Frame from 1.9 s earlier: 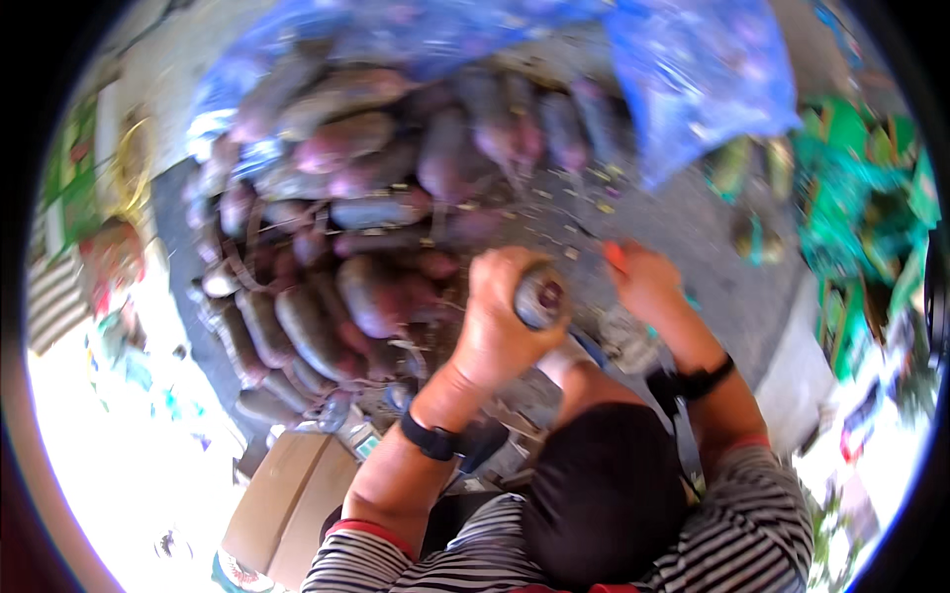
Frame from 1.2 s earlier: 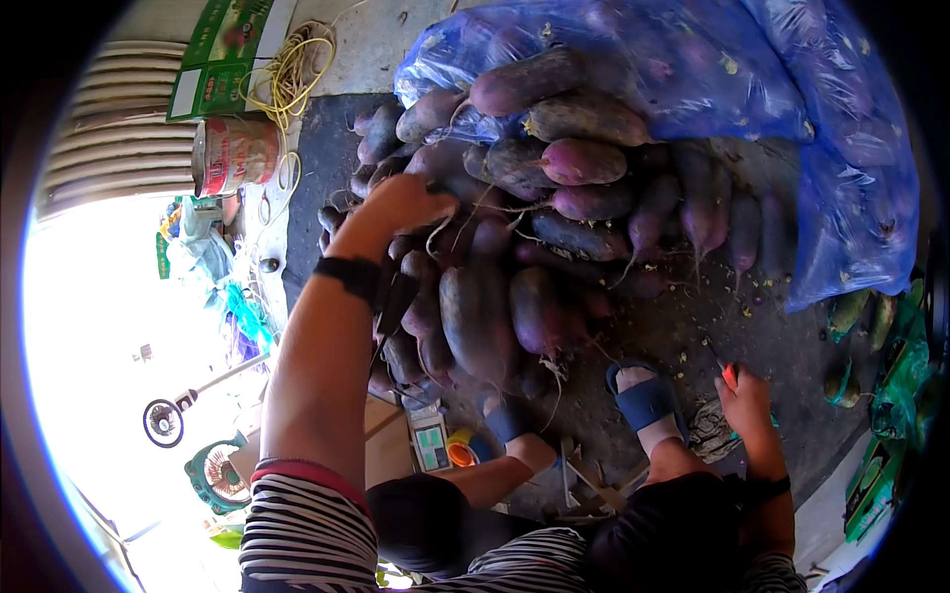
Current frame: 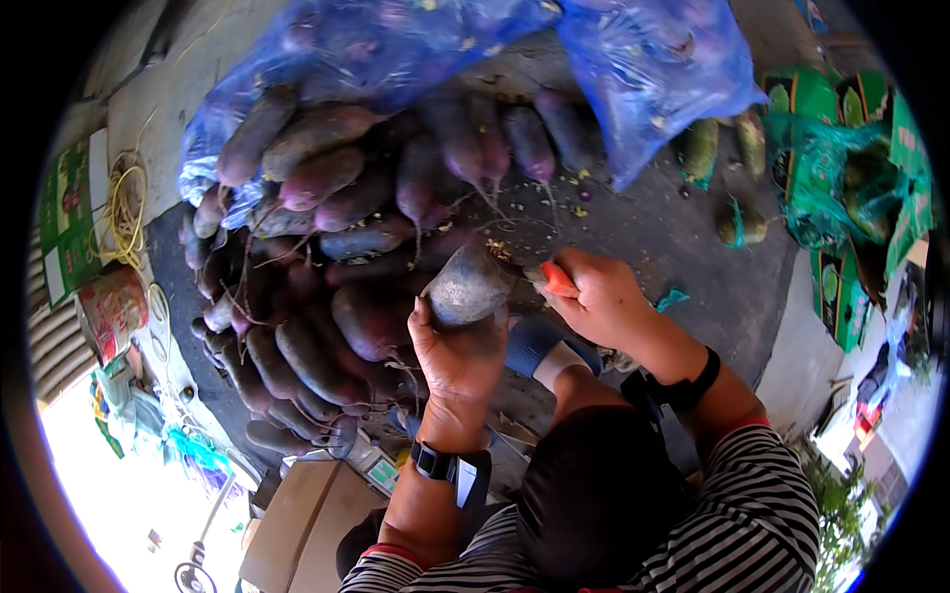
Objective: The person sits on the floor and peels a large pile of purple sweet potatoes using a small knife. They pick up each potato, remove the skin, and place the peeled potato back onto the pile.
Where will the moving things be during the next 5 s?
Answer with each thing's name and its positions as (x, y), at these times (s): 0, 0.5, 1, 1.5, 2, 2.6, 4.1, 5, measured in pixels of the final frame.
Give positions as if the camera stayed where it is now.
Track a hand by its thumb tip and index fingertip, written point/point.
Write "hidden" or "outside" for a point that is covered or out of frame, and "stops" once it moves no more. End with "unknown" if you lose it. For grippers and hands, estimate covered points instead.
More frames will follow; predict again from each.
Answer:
small knife with orange handle: (549, 277) (558, 297) (570, 264) (559, 315) (573, 297) (551, 299) (577, 290) (579, 295)
plump grey-purple root vegetable: (469, 285) (500, 288) (513, 327) (489, 318) (480, 321) (487, 317) (219, 313) hidden
left hand: (409, 300)/(451, 271) (437, 294)/(472, 275) (446, 312)/(488, 289) (437, 309)/(480, 290) (435, 309)/(477, 291) (444, 314)/(483, 305) (245, 258)/(238, 264) (226, 306)/(212, 326)
right hand: (543, 288)/(559, 280) (561, 300)/(576, 290) (572, 275)/(587, 273) (562, 314)/(568, 305) (563, 305)/(579, 297) (557, 303)/(566, 292) (570, 299)/(580, 291) (572, 306)/(580, 298)

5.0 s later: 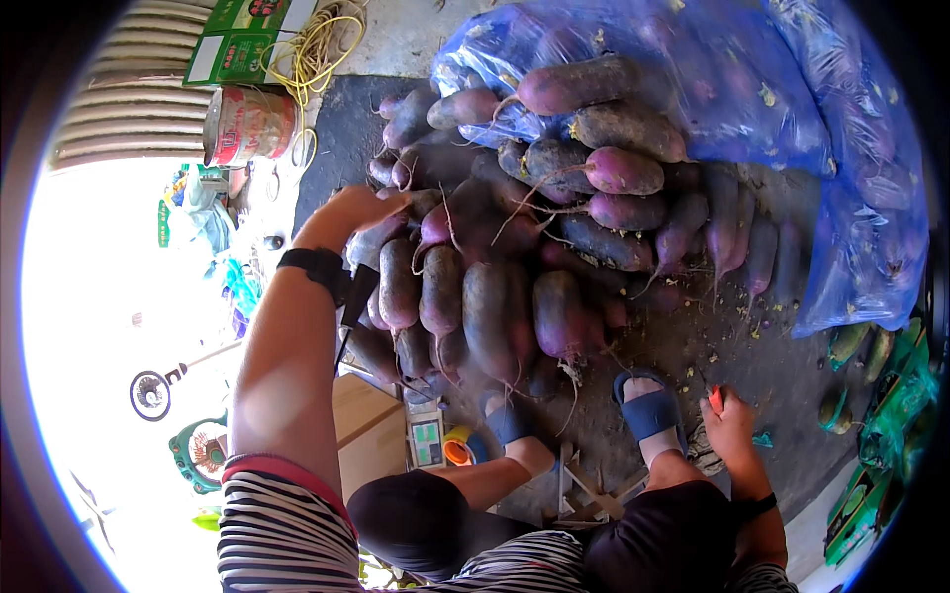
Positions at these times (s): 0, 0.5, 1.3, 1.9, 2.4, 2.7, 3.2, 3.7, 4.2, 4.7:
small knife with orange handle: (715, 396) (731, 404) (736, 382) (746, 382) (724, 395) (725, 402) (721, 403) (715, 406) (723, 395) (745, 388)
small purple root vegetable: (463, 108) (473, 108) (691, 338) (711, 391) (474, 231) (407, 161) (428, 169) stops
slender purple root vegetable: hidden hidden hidden hidden hidden hidden hidden (445, 189) (516, 349) (635, 406)
left hand: (407, 202)/(369, 209) (454, 82)/(474, 103) (683, 366)/(692, 314) (696, 403)/(723, 368) (461, 251)/(466, 201) (397, 184)/(399, 144) (515, 209)/(518, 202) (490, 211)/(486, 202) (459, 288)/(499, 293) (623, 353)/(647, 360)
right hand: (705, 401)/(714, 399) (718, 407)/(727, 406) (735, 390)/(750, 379) (741, 396)/(750, 399) (717, 402)/(727, 398) (716, 408)/(726, 404) (713, 409)/(723, 405) (707, 412)/(717, 407) (712, 399)/(722, 394) (726, 388)/(723, 397)

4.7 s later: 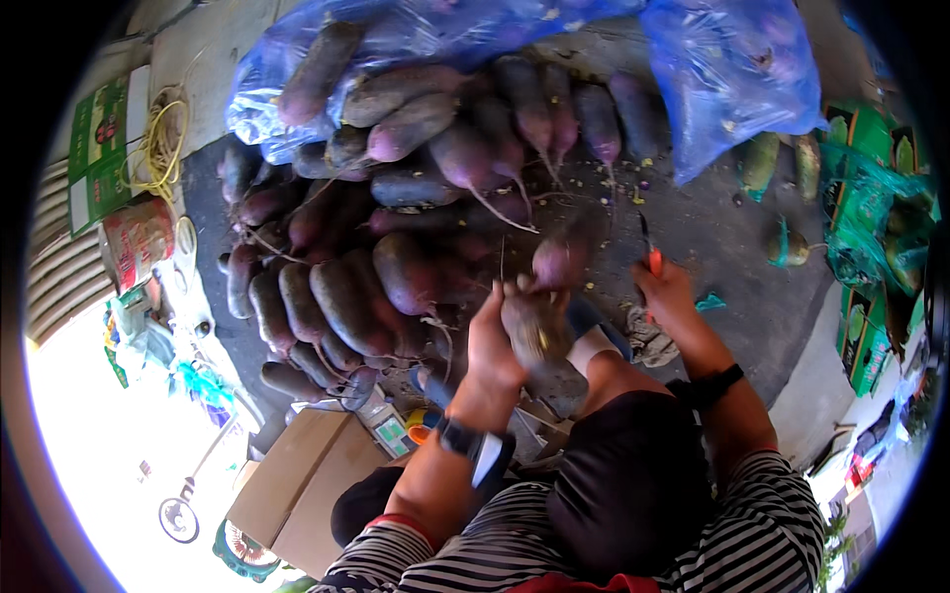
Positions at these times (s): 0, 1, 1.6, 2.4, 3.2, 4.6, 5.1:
small knife with orange handle: (653, 258) (614, 257) (627, 294) (646, 284) (646, 283) (639, 275) (635, 281)
slender purple root vegetable: (534, 326) (526, 226) (579, 277) (382, 257) (346, 216) stops
purple root vegetable: (566, 252) (566, 252) (566, 252) (566, 252) (574, 210) (515, 258) (504, 254)
left hand: (487, 282)/(510, 278) (553, 240)/(499, 227) (599, 298)/(584, 250) (394, 270)/(368, 207) (576, 236)/(562, 190) (529, 278)/(535, 225) (429, 212)/(418, 177)
right hand: (630, 267)/(634, 277) (600, 265)/(612, 260) (634, 296)/(646, 289) (637, 291)/(649, 286) (635, 289)/(649, 288) (631, 285)/(644, 279) (624, 286)/(637, 281)

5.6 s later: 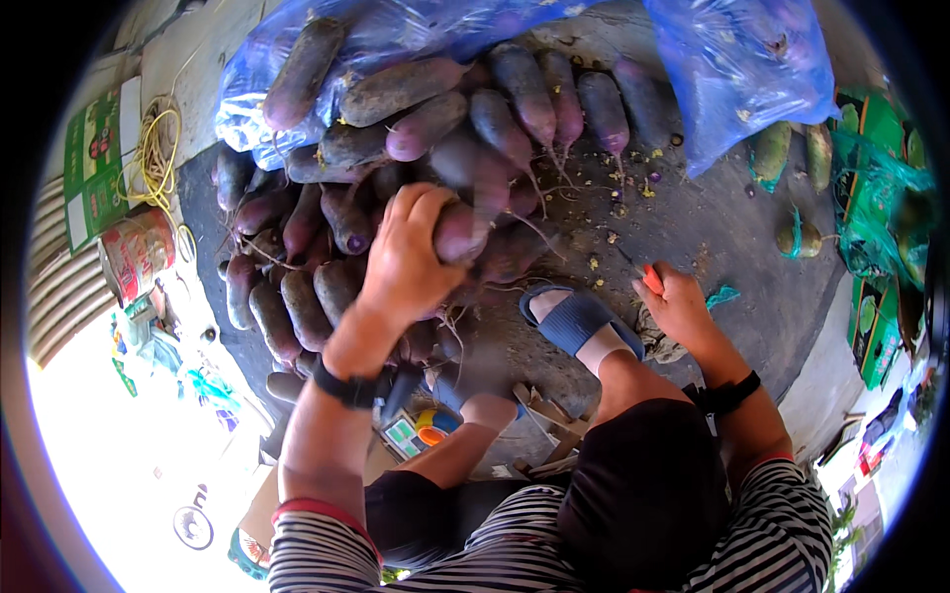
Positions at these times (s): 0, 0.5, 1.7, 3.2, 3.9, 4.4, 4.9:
bluish-purple root vegetable: (457, 233) (586, 248) (555, 275) hidden hidden hidden hidden
dark purple root vegetable: hidden hidden hidden (575, 267) (538, 251) (570, 258) (570, 258)
dark purple root vegetable: hidden (412, 216) (412, 216) (412, 216) (412, 216) (415, 212) (547, 232)
left hand: (461, 251)/(449, 194) (522, 247)/(561, 232) (533, 266)/(557, 261) (593, 289)/(574, 230) (543, 286)/(520, 228) (427, 219)/(425, 198) (547, 271)/(534, 205)
right hand: (637, 284)/(651, 277) (638, 286)/(651, 284) (629, 286)/(643, 281) (645, 289)/(662, 281) (651, 291)/(668, 289) (635, 297)/(651, 292) (628, 285)/(645, 272)

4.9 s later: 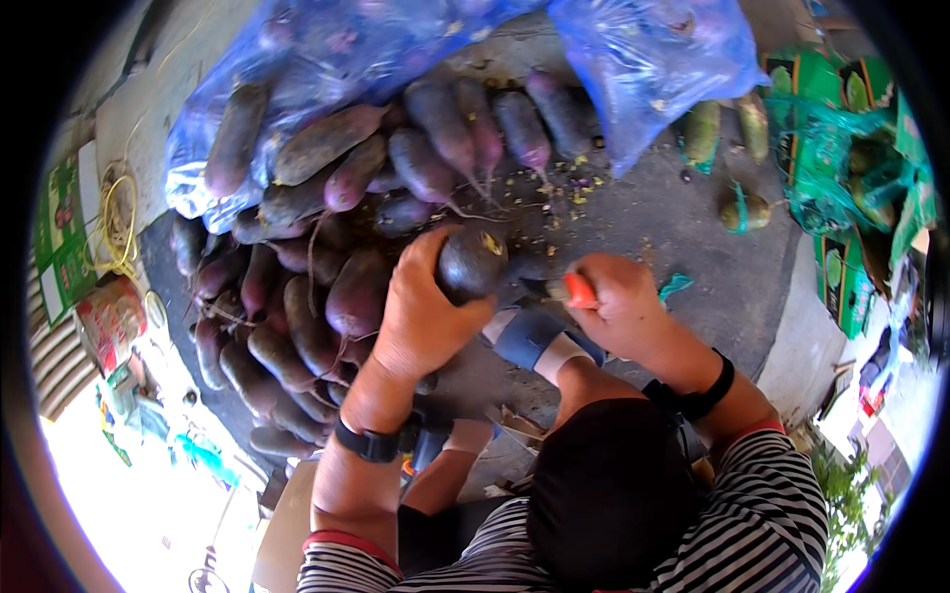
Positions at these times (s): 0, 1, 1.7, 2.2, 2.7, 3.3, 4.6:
small knife with orange handle: (572, 289) (608, 281) (592, 288) (598, 287) (574, 270) (614, 249) (599, 284)
dark purple root vegetable: (471, 262) (463, 311) hidden hidden hidden hidden hidden
sprouted purple root vegetable: (294, 200) (294, 200) (291, 196) (304, 207) (484, 289) (570, 309) hidden
small purple root vegetable: (264, 227) (264, 227) (264, 227) (264, 227) (264, 227) (264, 227) (279, 213)
left hand: (484, 296)/(463, 236) (471, 336)/(440, 284) (305, 189)/(300, 212) (325, 197)/(288, 217) (491, 289)/(494, 243) (578, 339)/(564, 269) (265, 200)/(257, 232)
right hand: (567, 296)/(581, 281) (602, 290)/(618, 285) (585, 297)/(596, 286) (589, 297)/(601, 287) (574, 277)/(588, 268) (618, 265)/(628, 259) (584, 295)/(596, 287)

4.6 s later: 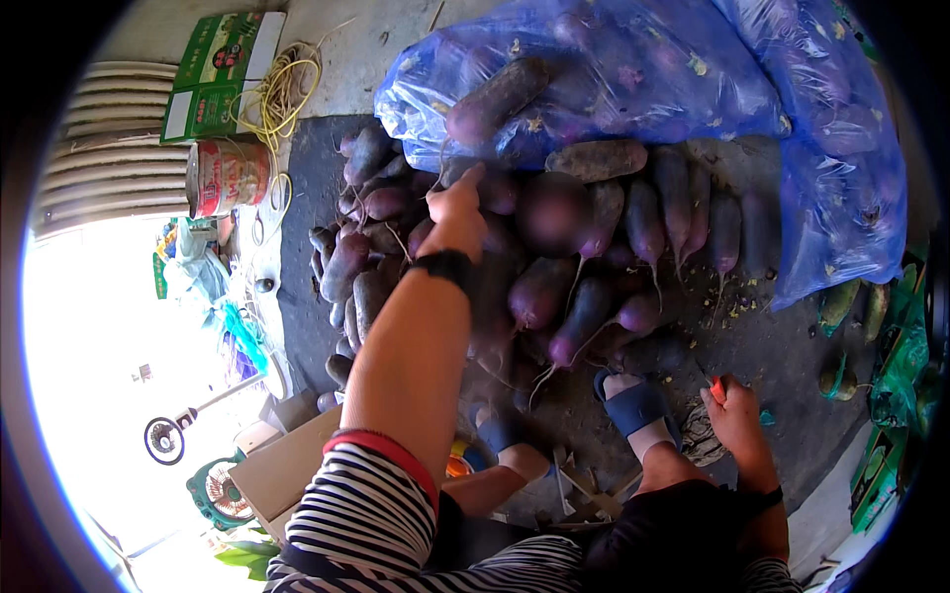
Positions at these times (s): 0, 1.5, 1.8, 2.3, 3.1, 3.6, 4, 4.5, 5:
small knife with orange handle: (715, 388) (725, 381) (719, 382) (719, 386) (708, 385) (716, 396) (720, 384) (724, 388) (736, 385)
small purple root vegetable: (475, 184) (559, 317) (445, 259) hidden hidden hidden hidden hidden hidden
plump purple root vegetable: (552, 212) (552, 212) (552, 212) (554, 210) (402, 274) hidden hidden hidden hidden
long purple root vegetable: (496, 101) (496, 101) (496, 101) (496, 101) (496, 101) (496, 101) (533, 116) (685, 352) (698, 403)
left hand: (470, 165)/(439, 187) (592, 337)/(559, 271) (448, 241)/(432, 206) (582, 250)/(555, 215) (413, 309)/(373, 260) (508, 190)/(475, 136) (547, 152)/(514, 99) (678, 374)/(692, 321) (687, 417)/(710, 374)
right hand: (700, 392)/(712, 389) (719, 388)/(731, 388) (712, 387)/(724, 385) (711, 391)/(723, 390) (699, 392)/(710, 386) (705, 401)/(715, 397) (708, 384)/(719, 381) (723, 397)/(740, 389) (732, 396)/(741, 397)

